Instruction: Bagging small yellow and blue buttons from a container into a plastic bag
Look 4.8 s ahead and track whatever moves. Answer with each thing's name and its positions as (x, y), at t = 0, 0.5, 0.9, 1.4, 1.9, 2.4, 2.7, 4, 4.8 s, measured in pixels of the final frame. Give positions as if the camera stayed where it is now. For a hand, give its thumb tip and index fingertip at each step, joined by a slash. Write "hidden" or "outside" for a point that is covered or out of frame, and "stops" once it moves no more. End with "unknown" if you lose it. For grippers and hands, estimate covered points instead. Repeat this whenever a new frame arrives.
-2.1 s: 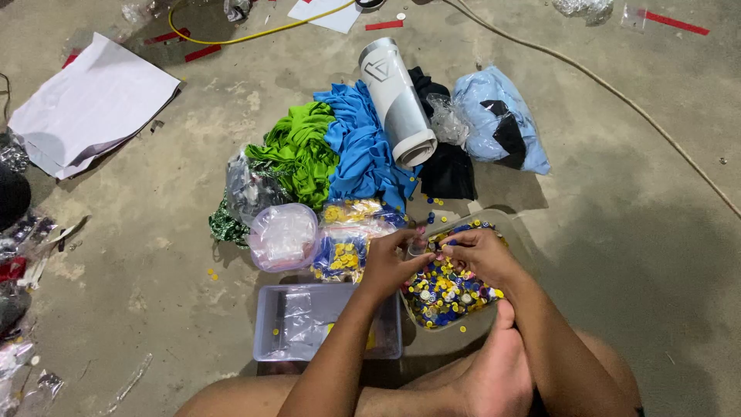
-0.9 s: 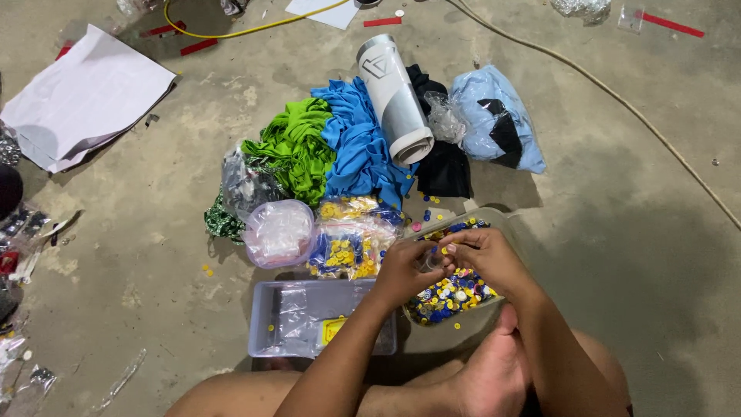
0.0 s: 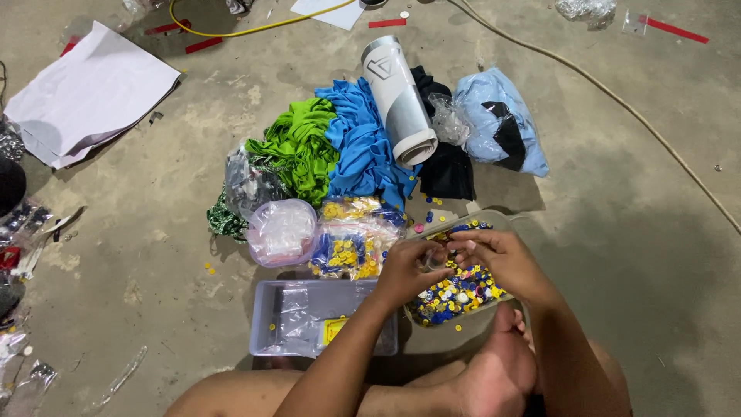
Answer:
small clear zip bag of yellow buttons: (433, 259) (421, 244) (402, 236) (402, 235) (405, 235) (404, 234) (407, 236) (420, 245) (408, 239)
left hand: (452, 270)/(444, 247) (439, 257)/(428, 235) (421, 239)/(408, 222) (419, 237)/(408, 223) (420, 238)/(409, 224) (421, 237)/(410, 223) (421, 239)/(410, 224) (439, 259)/(430, 234) (428, 248)/(415, 227)
right hand: (469, 244)/(454, 232) (469, 250)/(459, 232) (463, 255)/(471, 245) (478, 236)/(476, 228) (457, 245)/(448, 230) (419, 270)/(415, 264) (416, 273)/(416, 266) (442, 238)/(439, 229) (464, 256)/(451, 245)

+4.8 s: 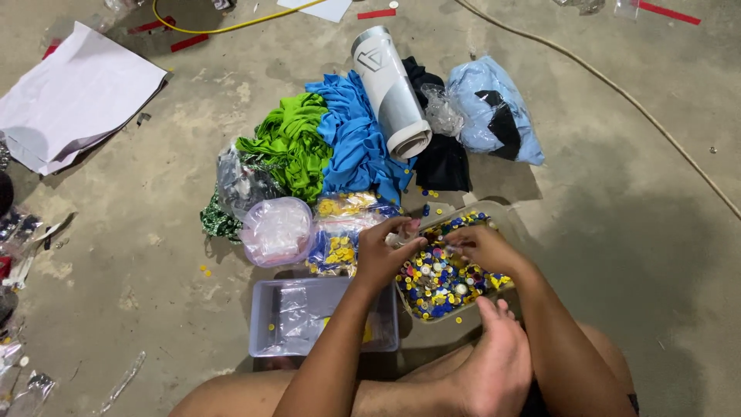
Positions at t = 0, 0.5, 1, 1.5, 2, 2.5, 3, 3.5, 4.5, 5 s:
right hand: (460, 248)/(447, 238) (474, 253)/(466, 251) (494, 260)/(482, 255) (463, 258)/(463, 244) (468, 243)/(458, 226) (444, 277)/(419, 265) (433, 262)/(428, 237) (430, 301)/(411, 258) (457, 244)/(452, 237) (442, 268)/(432, 259)

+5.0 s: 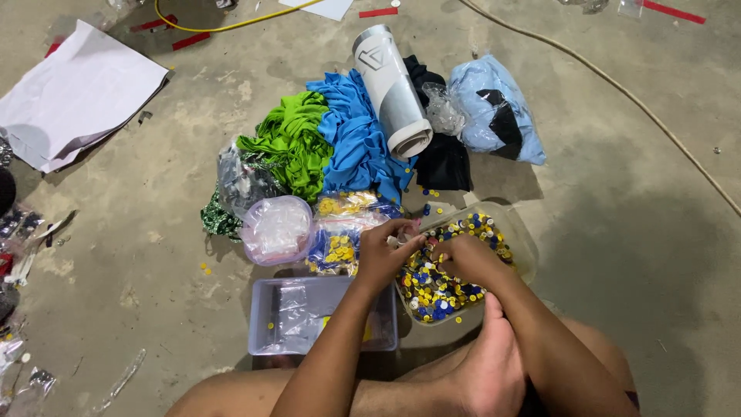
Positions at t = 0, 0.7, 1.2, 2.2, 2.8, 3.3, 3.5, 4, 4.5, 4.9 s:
small clear zip bag of yellow buttons: (404, 234) (411, 238) (424, 251) (413, 243) (420, 247) (410, 236) (415, 242) (423, 247) (414, 237) (403, 236)
left hand: (422, 240)/(412, 225) (430, 247)/(421, 231) (444, 262)/(437, 241) (434, 252)/(423, 235) (440, 258)/(431, 238) (432, 242)/(417, 222) (435, 251)/(427, 235) (443, 255)/(435, 234) (432, 244)/(426, 223) (427, 238)/(415, 225)
right hand: (443, 268)/(433, 259) (451, 237)/(444, 234) (447, 246)/(439, 248) (466, 243)/(466, 249) (446, 234)/(441, 232) (446, 251)/(446, 255) (450, 242)/(442, 238) (436, 261)/(425, 258) (437, 245)/(437, 244) (433, 272)/(422, 260)

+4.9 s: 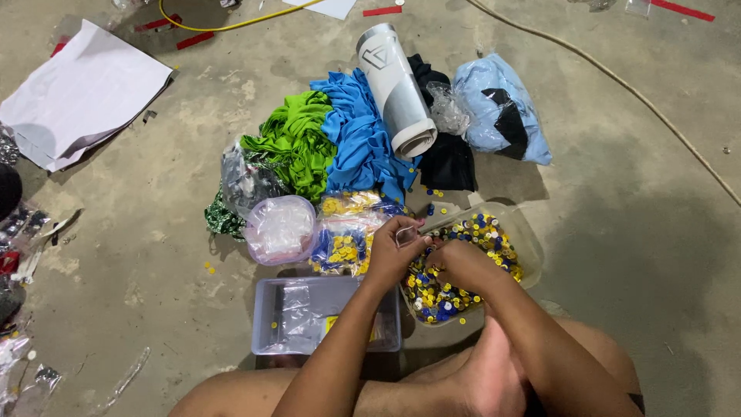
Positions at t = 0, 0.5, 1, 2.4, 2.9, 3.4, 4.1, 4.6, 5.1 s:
small clear zip bag of yellow buttons: (408, 236) (410, 237) (422, 244) (404, 236) (410, 242) (413, 243) (425, 251) (426, 253) (437, 264)
left hand: (432, 239)/(420, 225) (432, 243)/(420, 230) (443, 254)/(435, 239) (423, 233)/(417, 230) (429, 245)/(421, 239) (429, 244)/(420, 241) (438, 258)/(431, 252) (439, 259)/(431, 250) (445, 265)/(443, 256)
right hand: (438, 273)/(427, 261) (438, 263)/(431, 260) (447, 232)/(442, 226) (467, 282)/(459, 278) (460, 268)/(454, 266) (458, 280)/(456, 267) (465, 250)/(458, 239) (468, 249)/(459, 240) (451, 261)/(440, 254)

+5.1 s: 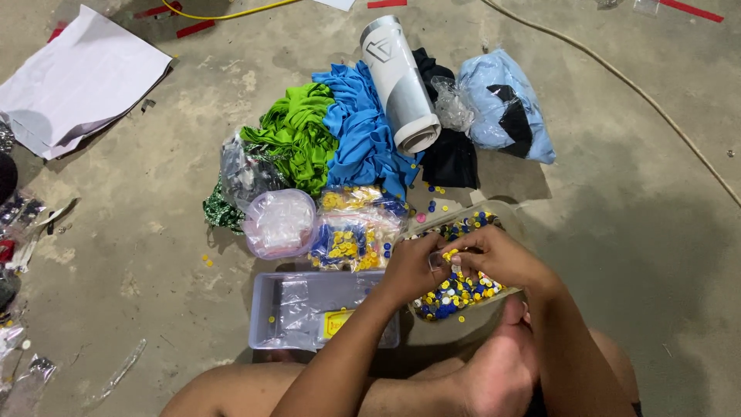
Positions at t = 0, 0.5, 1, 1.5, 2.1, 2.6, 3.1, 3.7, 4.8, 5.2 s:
small clear zip bag of yellow buttons: (439, 262) (437, 260) (436, 259) (424, 245) (429, 257) (431, 251) (429, 253) (433, 253) (429, 256) (400, 224)
left hand: (447, 263)/(444, 253) (445, 263)/(442, 254) (449, 264)/(441, 254) (446, 256)/(440, 245) (454, 242)/(456, 241) (441, 240)/(440, 233) (440, 239)/(438, 235) (435, 239)/(434, 237) (420, 219)/(420, 221) (380, 176)/(388, 175)
right hand: (453, 259)/(441, 252) (452, 259)/(442, 251) (452, 259)/(436, 253) (465, 250)/(460, 244) (450, 238)/(445, 237) (445, 238)/(449, 229) (440, 238)/(447, 228) (443, 239)/(451, 231) (439, 243)/(438, 236) (411, 205)/(412, 204)

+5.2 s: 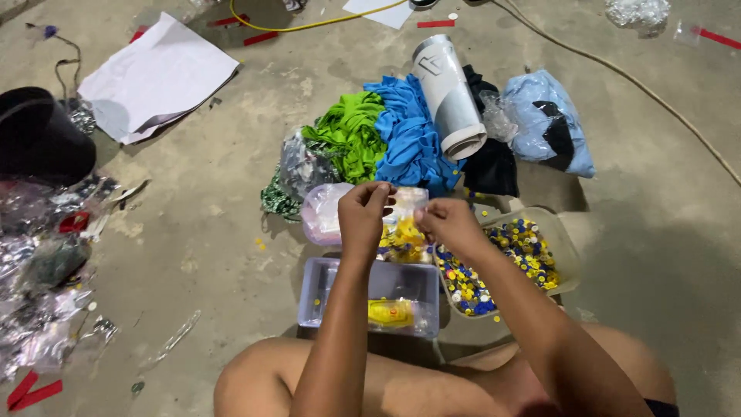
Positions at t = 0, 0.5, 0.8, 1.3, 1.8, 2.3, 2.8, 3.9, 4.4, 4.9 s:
small clear zip bag of yellow buttons: (406, 232) (386, 250) stops
left hand: (388, 187)/(394, 187) (383, 216)/(387, 221) (391, 212)/(393, 217) (417, 220)/(423, 256) (446, 235)/(443, 235) (437, 234)/(419, 245) (449, 254)/(443, 242) (452, 256)/(436, 255) (469, 270)/(463, 249) (444, 243)/(434, 225)
right hand: (416, 215)/(418, 214) (431, 273)/(424, 272) (423, 276)/(424, 284) (461, 241)/(449, 233) (466, 236)/(453, 229) (466, 254)/(470, 234) (472, 241)/(465, 231) (451, 247)/(447, 244) (452, 253)/(446, 262) (470, 250)/(464, 241)

